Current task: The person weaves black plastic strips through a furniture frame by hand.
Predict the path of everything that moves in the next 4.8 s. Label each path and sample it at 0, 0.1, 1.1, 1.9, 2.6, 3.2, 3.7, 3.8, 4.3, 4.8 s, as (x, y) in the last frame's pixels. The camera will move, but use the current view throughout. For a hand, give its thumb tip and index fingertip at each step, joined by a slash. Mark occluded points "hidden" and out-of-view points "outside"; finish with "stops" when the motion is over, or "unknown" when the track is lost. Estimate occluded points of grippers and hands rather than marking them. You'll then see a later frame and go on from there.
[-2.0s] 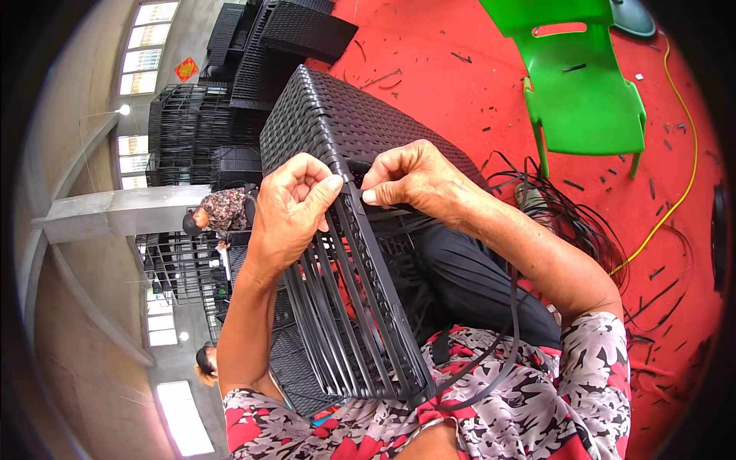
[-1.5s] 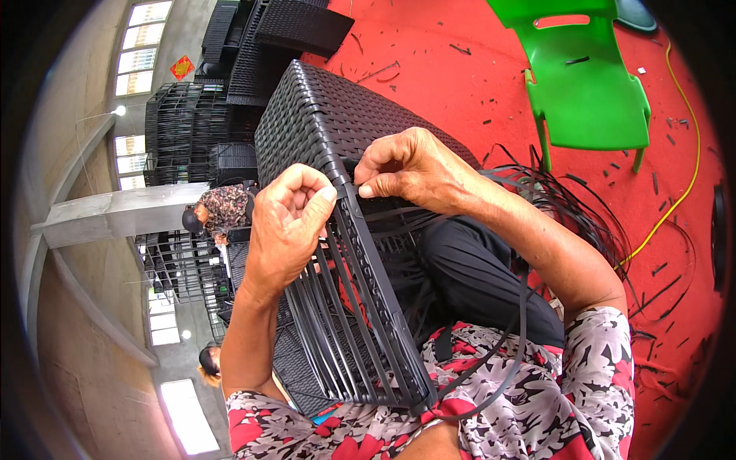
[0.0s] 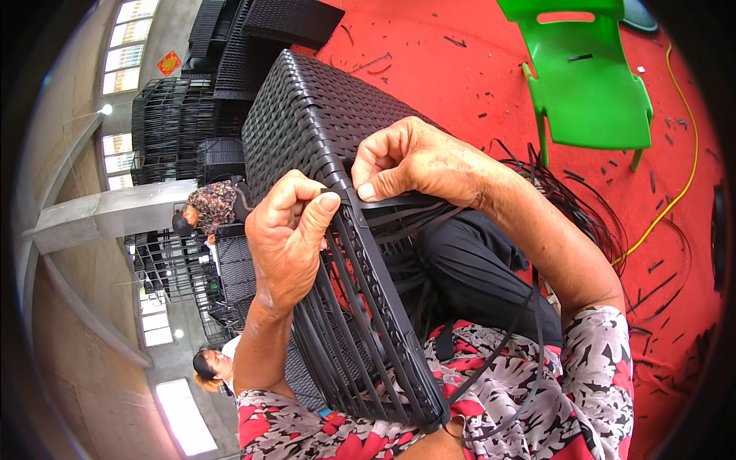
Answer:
black woven furniture frame: (339, 230) (340, 229) (331, 235) (331, 235) (328, 246) (340, 247) (337, 237) (336, 233) (330, 233) (331, 236)
long black plastic strip: (385, 204) (386, 203) (372, 206) (369, 207) (421, 192) (410, 159) (416, 160) (411, 172) (357, 191) (354, 201)
left hand: (334, 195)/(329, 205) (335, 198)/(328, 207) (337, 189)/(331, 203) (332, 196)/(323, 208) (332, 198)/(326, 213) (327, 189)/(333, 184) (337, 199)/(331, 178) (324, 203)/(320, 191) (339, 217)/(321, 215) (343, 218)/(331, 217)
right hand: (364, 198)/(367, 197) (364, 198)/(368, 198) (363, 200)/(373, 194) (367, 200)/(379, 208) (361, 201)/(384, 205) (355, 194)/(369, 199) (365, 189)/(381, 204) (361, 180)/(380, 197) (355, 194)/(353, 180) (350, 198)/(350, 190)

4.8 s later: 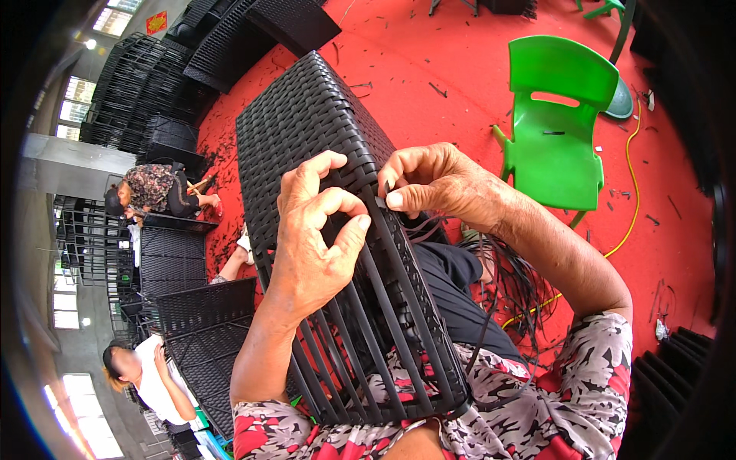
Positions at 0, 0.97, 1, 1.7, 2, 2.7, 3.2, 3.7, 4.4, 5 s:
long black plastic strip: (389, 205) (424, 208) (424, 209) (433, 205) (430, 202) (434, 210) (437, 213) (434, 214) (449, 215) (441, 203)
left hand: (365, 220)/(352, 216) (382, 228)/(359, 226) (380, 228)/(358, 226) (376, 230)/(358, 222) (369, 209)/(354, 212) (370, 215)/(356, 210) (378, 216)/(357, 211) (377, 215)/(362, 210) (376, 210)/(363, 204) (350, 218)/(339, 200)
right hand: (389, 201)/(382, 195) (385, 188)/(388, 188) (385, 189)/(387, 189) (390, 201)/(398, 200) (383, 198)/(392, 197) (377, 194)/(381, 198) (378, 191)/(379, 193) (388, 194)/(388, 196) (388, 203)/(388, 201) (379, 203)/(379, 193)

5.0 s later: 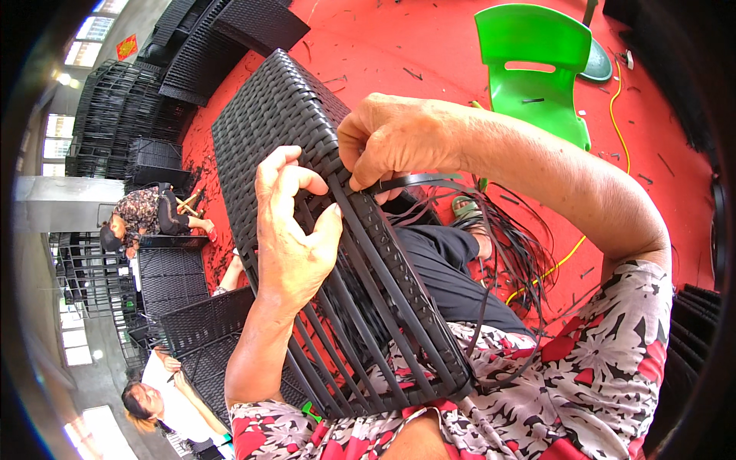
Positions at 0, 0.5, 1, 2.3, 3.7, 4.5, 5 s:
long black plastic strip: (420, 179) (421, 178) (413, 199) (422, 191) (426, 188) (427, 194) (434, 198)
left hand: (330, 207)/(316, 190) (361, 206)/(329, 196) (342, 204)/(330, 193) (349, 205)/(333, 191) (339, 207)/(331, 200) (343, 201)/(334, 199) (343, 200)/(336, 197)
right hand: (356, 187)/(355, 178) (355, 195)/(358, 181) (369, 178)/(358, 177) (359, 198)/(364, 188) (363, 187)/(358, 173) (363, 191)/(358, 173) (379, 196)/(375, 201)

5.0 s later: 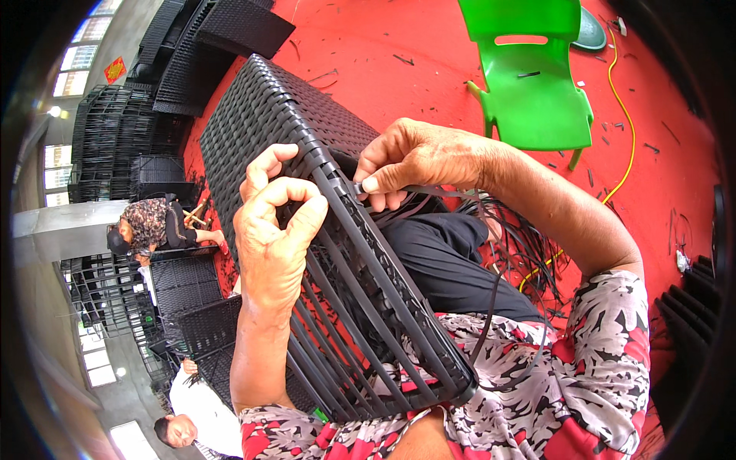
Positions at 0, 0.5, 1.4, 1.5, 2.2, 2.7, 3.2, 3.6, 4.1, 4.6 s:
long black plastic strip: (420, 190) (398, 196) (382, 177) (378, 172) (358, 176) (398, 169) (406, 182) (392, 188) (378, 198) (391, 187)
right hand: (361, 194)/(359, 200) (353, 186)/(354, 198) (367, 191)/(373, 187) (378, 192)/(374, 179) (362, 173)/(346, 155) (364, 164)/(369, 180) (362, 188)/(361, 192) (332, 177)/(348, 190) (348, 194)/(362, 186) (342, 195)/(363, 178)

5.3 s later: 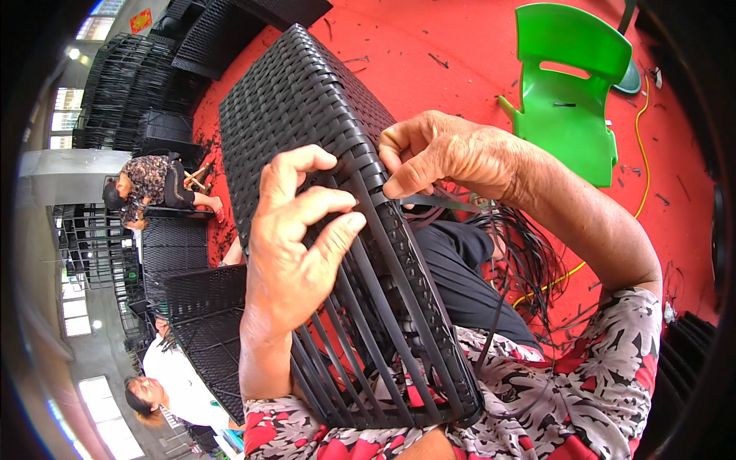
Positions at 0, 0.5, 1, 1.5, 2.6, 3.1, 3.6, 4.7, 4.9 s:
black woven furniture frame: (343, 228) (343, 228) (344, 225) (346, 224) (325, 221) (335, 243) (347, 251) (335, 260) (335, 260)
long black plastic strip: (431, 201) (435, 200) (418, 180) (404, 184) (433, 159) (547, 78) (639, 182) (407, 205) (350, 183)
left hand: (356, 218)/(347, 204) (345, 226)/(367, 180) (344, 230)/(366, 183) (348, 230)/(373, 182) (359, 239)/(366, 183) (357, 214)/(372, 174) (362, 205)/(378, 166) (253, 189)/(329, 146) (213, 128)/(232, 131)
right hand: (385, 197)/(411, 184) (379, 199)/(398, 186) (425, 158)/(434, 140) (406, 209)/(419, 194) (389, 227)/(388, 190) (618, 70)/(571, 45) unknown

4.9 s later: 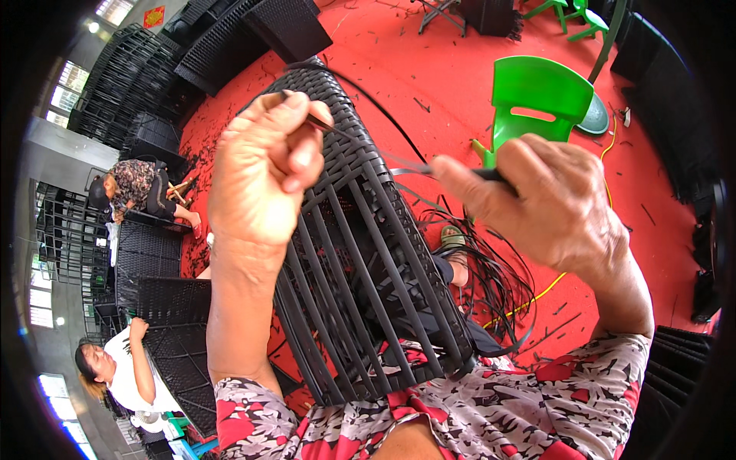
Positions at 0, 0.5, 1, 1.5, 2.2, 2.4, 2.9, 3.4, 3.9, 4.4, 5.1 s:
black woven furniture frame: (345, 230) (345, 230) (345, 230) (345, 230) (342, 236) (348, 233) (351, 231) (353, 229) (353, 224) (322, 233) (348, 235)
long black plastic strip: (385, 155) (398, 131) (460, 134) (436, 97) (398, 124) (412, 126) (441, 164) (423, 193) (426, 192) (339, 195) (360, 217)
left hand: (289, 98)/(303, 105) (273, 64)/(312, 82) (428, 77)/(469, 93) (490, 138)/(497, 171) (363, 211)/(360, 199) (368, 211)/(367, 196) (372, 213)/(365, 197) (376, 213)/(369, 204) (372, 195)/(360, 192) (323, 175)/(315, 183) (340, 229)/(330, 223)
right hand: (482, 186)/(442, 161) (507, 104)/(503, 89) (310, 37)/(310, 44) (202, 9)/(201, 35) (436, 111)/(431, 104) (462, 117)/(455, 114) (475, 153)/(467, 144) (452, 186)/(446, 180) (453, 192)/(451, 186) (353, 196)/(346, 191) (370, 207)/(374, 204)

